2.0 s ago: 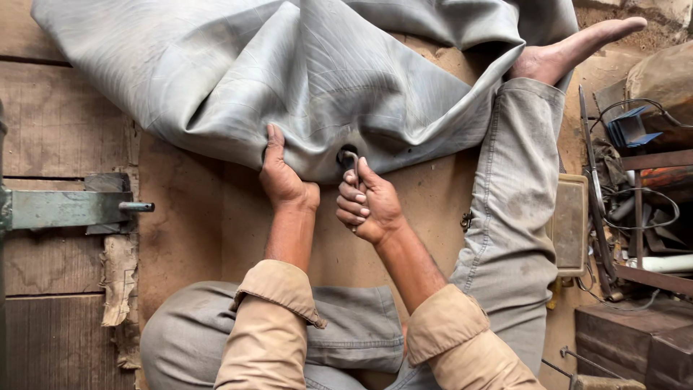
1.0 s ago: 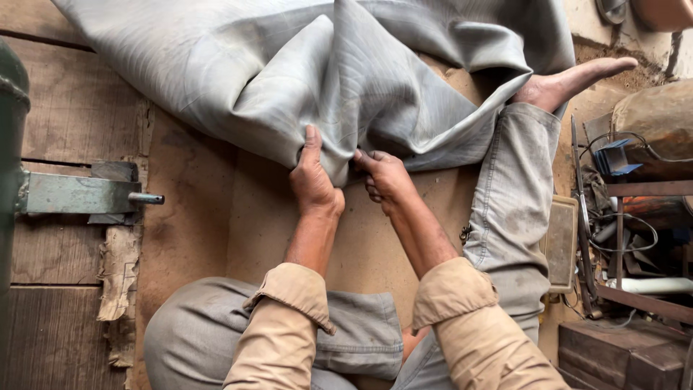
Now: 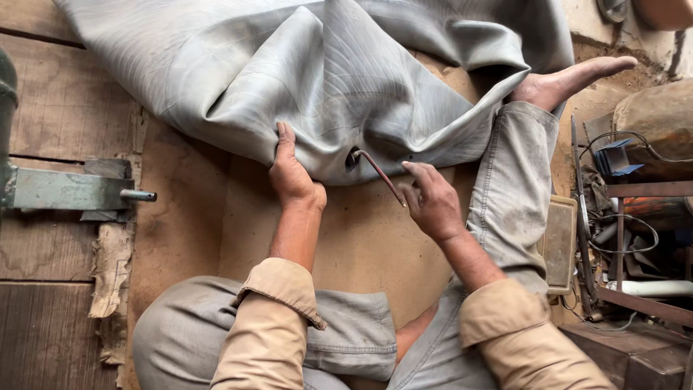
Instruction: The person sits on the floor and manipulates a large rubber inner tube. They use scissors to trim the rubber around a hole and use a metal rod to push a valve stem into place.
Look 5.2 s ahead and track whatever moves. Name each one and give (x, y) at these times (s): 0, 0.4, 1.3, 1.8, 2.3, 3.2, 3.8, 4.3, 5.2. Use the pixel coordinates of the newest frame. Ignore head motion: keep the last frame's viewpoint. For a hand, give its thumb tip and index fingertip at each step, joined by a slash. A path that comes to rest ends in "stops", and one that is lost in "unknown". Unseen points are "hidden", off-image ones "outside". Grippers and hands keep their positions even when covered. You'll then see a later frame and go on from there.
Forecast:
large gray rubber inner tube: (334, 65) (330, 62) (334, 64) (336, 69) (333, 69) (319, 60) (329, 62) (328, 66) (329, 58)
bent metal valve stem: (380, 174) (353, 191) (399, 177) (374, 173) (357, 164) (343, 133) (351, 157) (345, 147) (354, 169)
right hand: (404, 183)/(406, 165) (347, 203)/(353, 186) (412, 206)/(408, 171) (384, 187)/(378, 179) (356, 167)/(354, 159) (332, 137)/(341, 134) (352, 149)/(350, 161) (350, 142)/(345, 160) (364, 159)/(355, 184)

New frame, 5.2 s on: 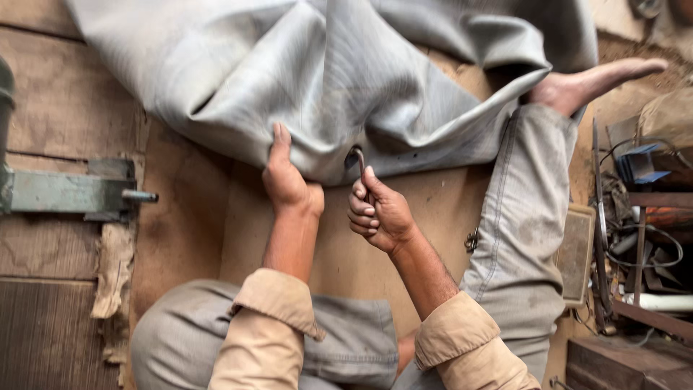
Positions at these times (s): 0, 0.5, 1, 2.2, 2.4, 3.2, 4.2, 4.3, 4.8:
large gray rubber inner tube: (338, 56) (344, 23) (346, 17) (351, 28) (349, 23) (345, 28) (344, 25) (343, 33) (347, 39)
bent metal valve stem: (362, 173) (388, 183) (367, 157) (363, 162) (368, 183) (371, 186) (368, 179) (369, 182) (371, 202)
left hand: (277, 122)/(290, 114) (292, 122)/(303, 121) (293, 119)/(306, 120) (291, 130)/(309, 126) (290, 126)/(309, 121) (297, 122)/(313, 122) (281, 123)/(296, 116) (282, 127)/(296, 119) (283, 121)/(297, 116)
right hand: (372, 163)/(362, 190) (386, 182)/(371, 162) (366, 218)/(380, 204) (352, 133)/(351, 160) (348, 151)/(351, 169) (372, 156)/(364, 159) (373, 144)/(360, 157) (394, 159)/(389, 150) (368, 236)/(369, 202)

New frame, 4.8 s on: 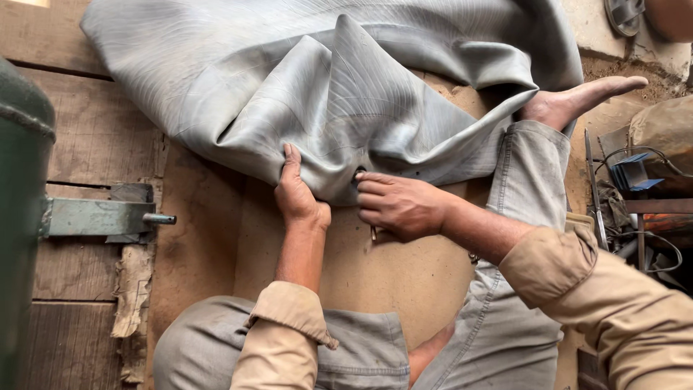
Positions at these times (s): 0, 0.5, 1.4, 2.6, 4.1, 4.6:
large gray rubber inner tube: (341, 70) (337, 67) (358, 65) (362, 71) (353, 63) (348, 62)
bent metal valve stem: (370, 217) (367, 197) (377, 193) (376, 203) (380, 200) (389, 211)
left hand: (286, 145)/(299, 140) (284, 146)/(300, 140) (337, 177)/(316, 210) (329, 175)/(333, 164) (343, 174)/(349, 169) (340, 177)/(347, 169)
right hand: (368, 249)/(368, 217) (334, 183)/(353, 192) (385, 213)/(386, 191) (375, 247)/(369, 213) (376, 234)/(368, 202) (384, 225)/(389, 190)

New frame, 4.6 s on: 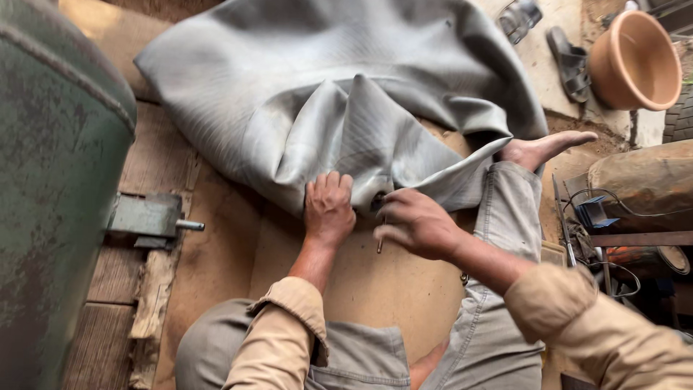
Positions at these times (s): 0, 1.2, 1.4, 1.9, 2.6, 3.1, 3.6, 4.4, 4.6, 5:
large gray rubber inner tube: (352, 103) (344, 106) (344, 104) (353, 110) (364, 120) (363, 115) (351, 118) (349, 124) (355, 125) (359, 125)
bent metal valve stem: (382, 230) hidden hidden (391, 221) (407, 236) (409, 245) (392, 238) (381, 237) (384, 240) (386, 244)
left hand: (340, 198)/(347, 191) (336, 202)/(341, 198) (336, 204)/(339, 195) (348, 215)/(334, 199) (354, 226)/(345, 204) (365, 212)/(371, 227) (358, 207)/(362, 207) (365, 223)/(368, 221) stops
right hand: (378, 241)/(383, 211) (352, 185)/(354, 198) (355, 190)/(367, 197) (384, 232)/(383, 244) (386, 234)/(371, 242) (377, 253)/(373, 250) (382, 244)/(380, 244) (382, 218)/(388, 215) stops

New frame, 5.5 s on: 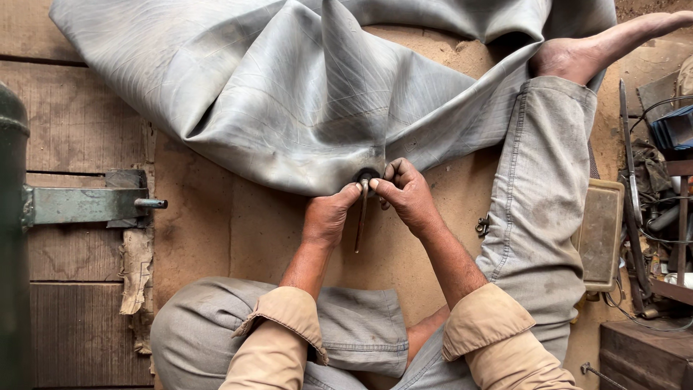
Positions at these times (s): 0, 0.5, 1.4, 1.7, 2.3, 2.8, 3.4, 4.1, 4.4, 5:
large gray rubber inner tube: (336, 63) (332, 63) (319, 70) (310, 55) (346, 3) (343, 1) (332, 25) (335, 41) (335, 41) (348, 55)
left hand: (356, 188)/(360, 185) (356, 184)/(362, 180) (319, 163)/(325, 158) (322, 167)/(327, 167) (311, 153)/(322, 150) (340, 161)/(343, 154) (340, 166)/(348, 167) (329, 185)/(327, 192) (327, 182)/(312, 170) (337, 188)/(340, 161)
right hand: (374, 181)/(386, 176) (377, 178)/(387, 176) (421, 159)/(426, 166) (404, 101)/(406, 94) (452, 52)/(455, 67) (417, 40)/(427, 54) (339, 163)/(326, 141) (388, 207)/(394, 163) (386, 200)/(392, 157) (379, 197)/(381, 152)

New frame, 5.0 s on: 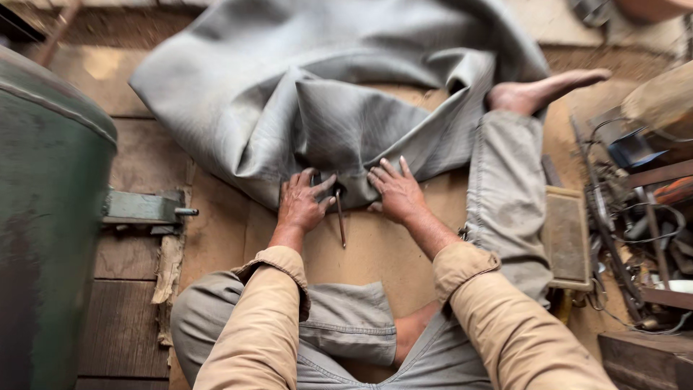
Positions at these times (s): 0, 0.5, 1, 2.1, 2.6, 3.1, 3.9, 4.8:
large gray rubber inner tube: (330, 92) (317, 82) (318, 71) (323, 77) (318, 91) (315, 85) (326, 90) (319, 97)
left hand: (332, 199)/(335, 177) (338, 201)/(338, 180) (334, 192)/(344, 176) (340, 195)/(328, 181) (339, 196)/(327, 179) (342, 192)/(328, 173) (346, 184)/(334, 168) (346, 179)/(330, 162)
right hand: (370, 208)/(370, 170) (382, 204)/(383, 202) (354, 192)/(357, 178) (357, 195)/(365, 176) (358, 199)/(373, 192) (364, 169)/(369, 175) (448, 121)/(465, 112) (364, 178)/(358, 155)

